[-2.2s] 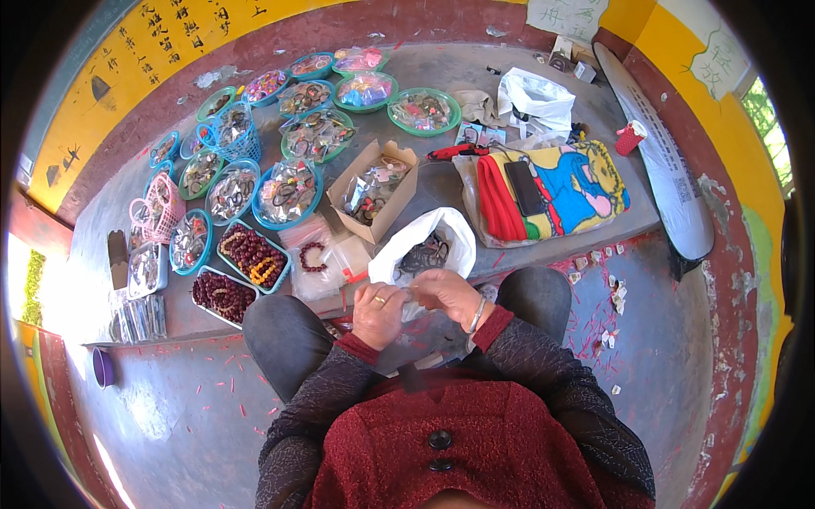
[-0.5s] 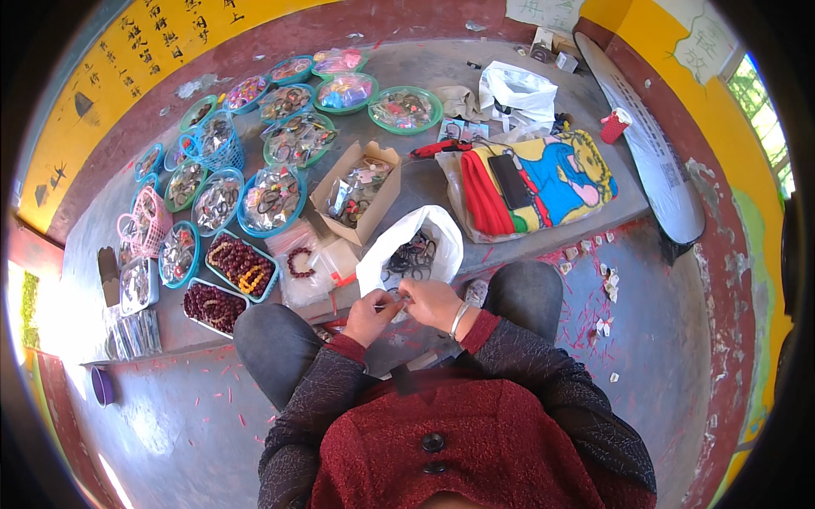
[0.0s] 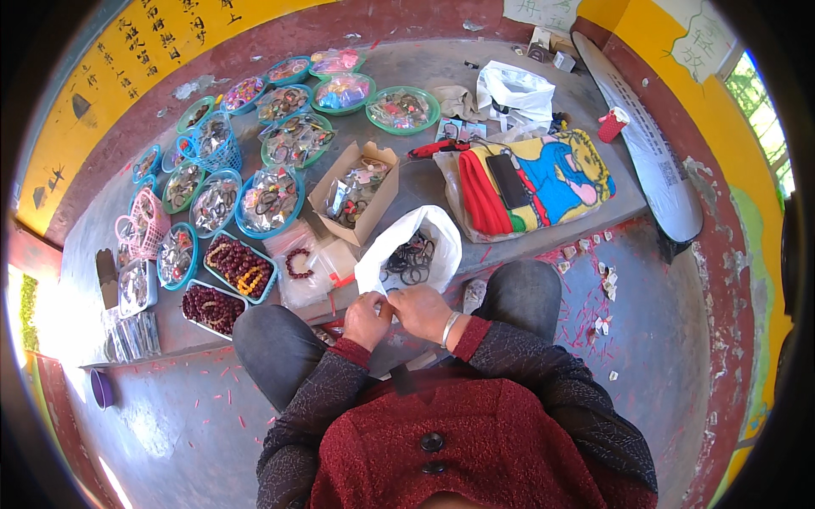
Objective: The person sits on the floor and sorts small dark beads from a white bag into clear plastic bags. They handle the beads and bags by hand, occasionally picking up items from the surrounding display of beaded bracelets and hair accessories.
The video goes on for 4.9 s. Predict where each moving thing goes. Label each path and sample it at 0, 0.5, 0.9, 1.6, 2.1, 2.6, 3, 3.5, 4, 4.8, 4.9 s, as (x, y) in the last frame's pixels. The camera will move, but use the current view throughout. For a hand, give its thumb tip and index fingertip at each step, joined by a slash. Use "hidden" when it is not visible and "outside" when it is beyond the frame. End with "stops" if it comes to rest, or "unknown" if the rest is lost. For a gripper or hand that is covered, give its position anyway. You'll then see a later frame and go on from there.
small clear plastic bag: (386, 305) (367, 296) (376, 294) (384, 296) (393, 302) (394, 306) (395, 306) (393, 301) (389, 292) stops
dark hair tie with ornament: hidden hidden (422, 264) (409, 275) (393, 295) (392, 296) (391, 296) (391, 294) (387, 288) stops
left hand: (384, 306)/(382, 305) (356, 295)/(358, 295) (366, 293)/(366, 297) (372, 296)/(372, 301) (383, 300)/(380, 302) (390, 303)/(387, 303) (386, 301)/(390, 304) (384, 293)/(396, 295) (372, 283)/(388, 286) (372, 281)/(386, 278) (371, 281)/(385, 278)
right hand: (396, 309)/(398, 306) (416, 256)/(414, 251) (423, 267)/(423, 265) (422, 268)/(415, 269) (399, 288)/(393, 287) (399, 291)/(399, 291) (399, 292)/(400, 290) (397, 291)/(390, 288) (408, 274)/(400, 272) (407, 269)/(400, 266) (409, 267)/(402, 263)

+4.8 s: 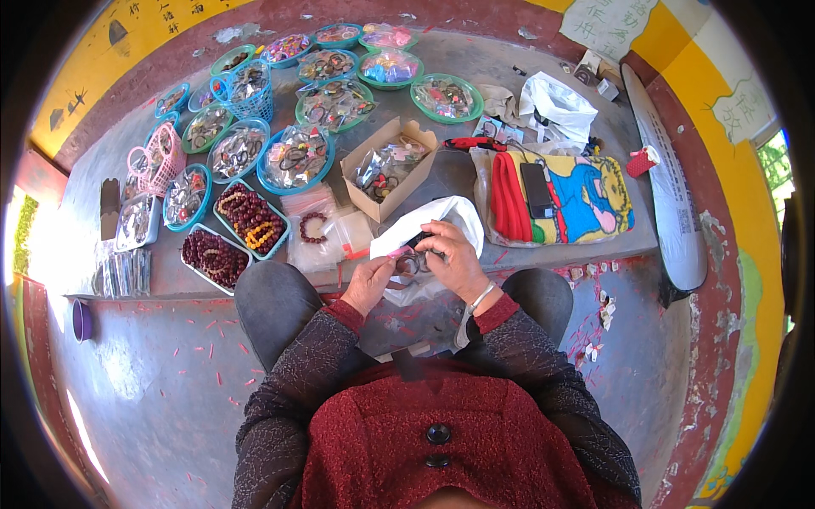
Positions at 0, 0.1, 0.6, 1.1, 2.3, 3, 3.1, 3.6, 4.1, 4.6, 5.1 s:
small clear plastic bag: (409, 270) (409, 270) (408, 272) (406, 272) (406, 270) (407, 272) (407, 278) (406, 286) stops
left hand: (391, 259)/(404, 259) (390, 259)/(403, 259) (392, 261)/(405, 259) (391, 261)/(405, 260) (391, 260)/(399, 257) (391, 261)/(401, 258) (396, 266)/(405, 264) (404, 277)/(413, 272) (407, 281)/(416, 278) stops
right hand: (431, 254)/(424, 250) (433, 252)/(427, 248) (430, 258)/(419, 253) (421, 260)/(420, 248) (415, 260)/(412, 263) (421, 254)/(421, 251) (414, 263)/(415, 260) (411, 272)/(415, 272) (411, 273)/(417, 276) (413, 273)/(418, 275) (414, 280)/(417, 278)

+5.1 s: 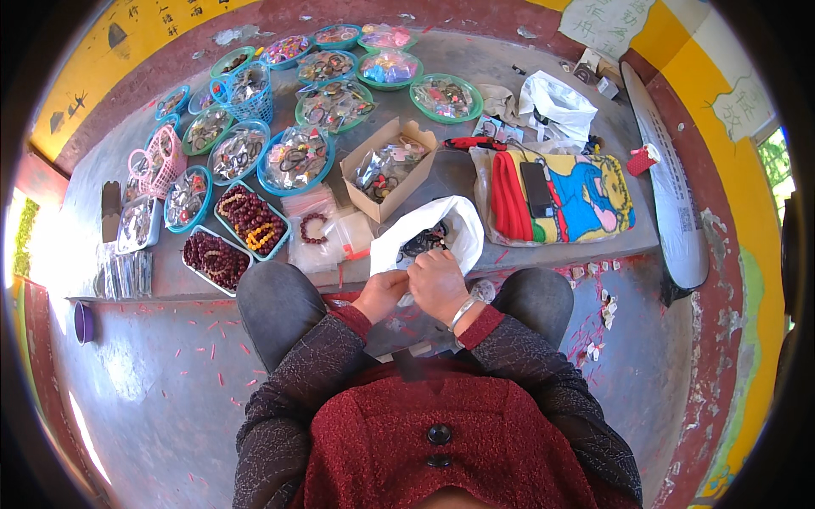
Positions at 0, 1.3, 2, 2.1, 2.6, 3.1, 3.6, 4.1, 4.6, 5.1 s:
small clear plastic bag: (406, 288) (411, 280) (400, 283) (405, 283) (401, 286) (407, 289) (409, 312) (439, 327) (434, 335) (422, 331)
dark hair tie with ornament: hidden (409, 281) (402, 284) (406, 283) (404, 287) (411, 291) (412, 316) (441, 336) (437, 344) (425, 341)
left hand: (407, 284)/(414, 278) (403, 271)/(412, 269) (382, 266)/(393, 265) (386, 267)/(397, 266) (383, 269)/(392, 269) (385, 266)/(397, 267) (370, 289)/(390, 285) (412, 314)/(430, 310) (416, 314)/(427, 308) (400, 313)/(414, 304)
right hand: (414, 280)/(418, 278) (424, 259)/(425, 261) (602, 274)/(601, 270) (574, 323)/(573, 325) (556, 352)/(545, 350) (618, 334)/(594, 326) (537, 287)/(527, 274) (453, 320)/(451, 315) (452, 318)/(443, 312) (445, 314)/(430, 309)

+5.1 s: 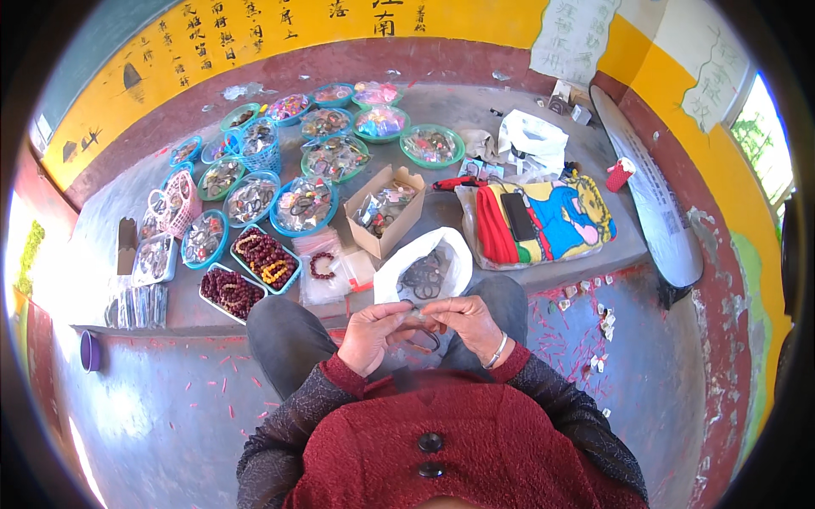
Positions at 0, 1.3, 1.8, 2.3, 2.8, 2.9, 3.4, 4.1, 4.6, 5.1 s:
small clear plastic bag: (419, 331) (418, 327) (421, 329) (433, 340) (422, 331) (418, 324) (407, 239) (391, 201) stops
dark hair tie with ornament: (423, 340) (418, 328) (419, 329) (428, 338) (414, 324) (411, 319) (398, 237) hidden hidden hidden
left hand: (399, 316)/(411, 308) (407, 315)/(414, 315) (406, 316)/(416, 315) (421, 331)/(421, 326) (400, 329)/(401, 325) (397, 324)/(398, 321) (379, 312)/(380, 313) (387, 323)/(384, 326) (363, 283)/(365, 283) (339, 284)/(337, 281)
right hand: (438, 315)/(424, 312) (418, 314)/(421, 315) (434, 312)/(432, 311) (437, 324)/(436, 321) (431, 318)/(429, 314) (428, 316)/(426, 311) (411, 217)/(407, 217) (462, 255)/(463, 258) (489, 284)/(491, 287) (488, 282)/(491, 283)

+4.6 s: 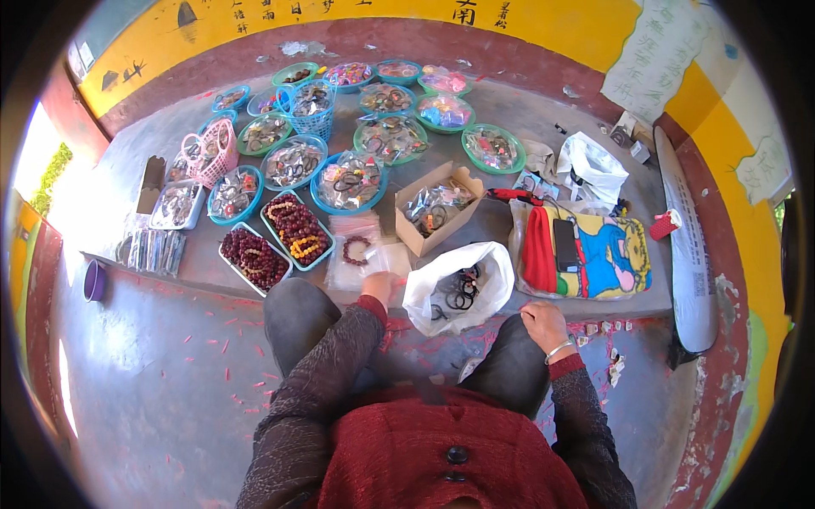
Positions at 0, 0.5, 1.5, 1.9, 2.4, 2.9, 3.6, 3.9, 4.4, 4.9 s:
small clear plastic bag: hidden (385, 264) (385, 263) (385, 264) (382, 262) (378, 265) (402, 280) (436, 307) (443, 318) (441, 321)
left hand: (395, 279)/(397, 279) (368, 271)/(366, 268) (375, 265)/(375, 261) (370, 263)/(367, 267) (364, 261)/(359, 265) (362, 256)/(362, 269) (383, 264)/(388, 266) (403, 287)/(412, 289) (422, 312)/(432, 310) (432, 326)/(434, 310)
right hand: (525, 312)/(526, 315) (525, 310)/(526, 311) (521, 310)/(524, 312) (521, 310)/(523, 312) (522, 308)/(525, 312) (521, 308)/(524, 313) (519, 308)/(522, 312) (492, 308)/(487, 305) (464, 313)/(456, 314) (467, 325)/(473, 324)

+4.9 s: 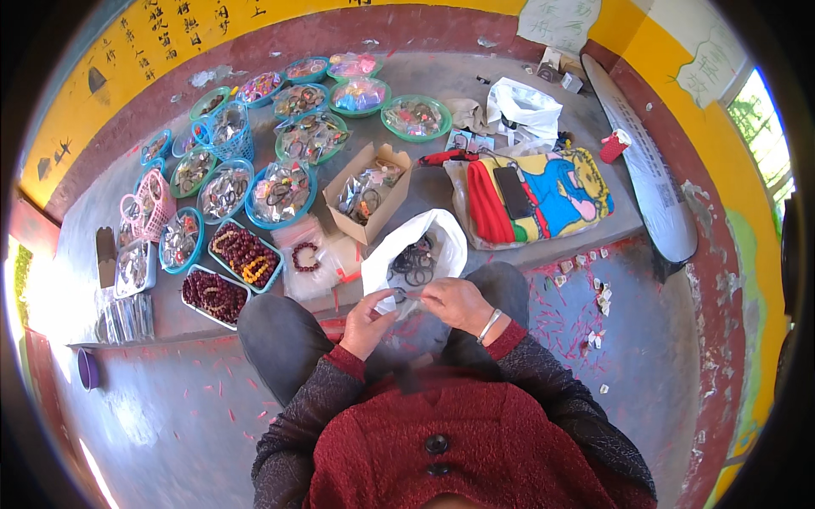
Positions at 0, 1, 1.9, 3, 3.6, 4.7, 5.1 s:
left hand: (393, 310)/(391, 294) (387, 304)/(391, 303) (393, 310)/(395, 301) (390, 307)/(397, 309) stops
right hand: (426, 300)/(432, 297) (413, 314)/(410, 314) (418, 309)/(426, 310) (418, 312)/(414, 311) (416, 316)/(418, 314) (420, 311)/(424, 310) (412, 324)/(414, 318)

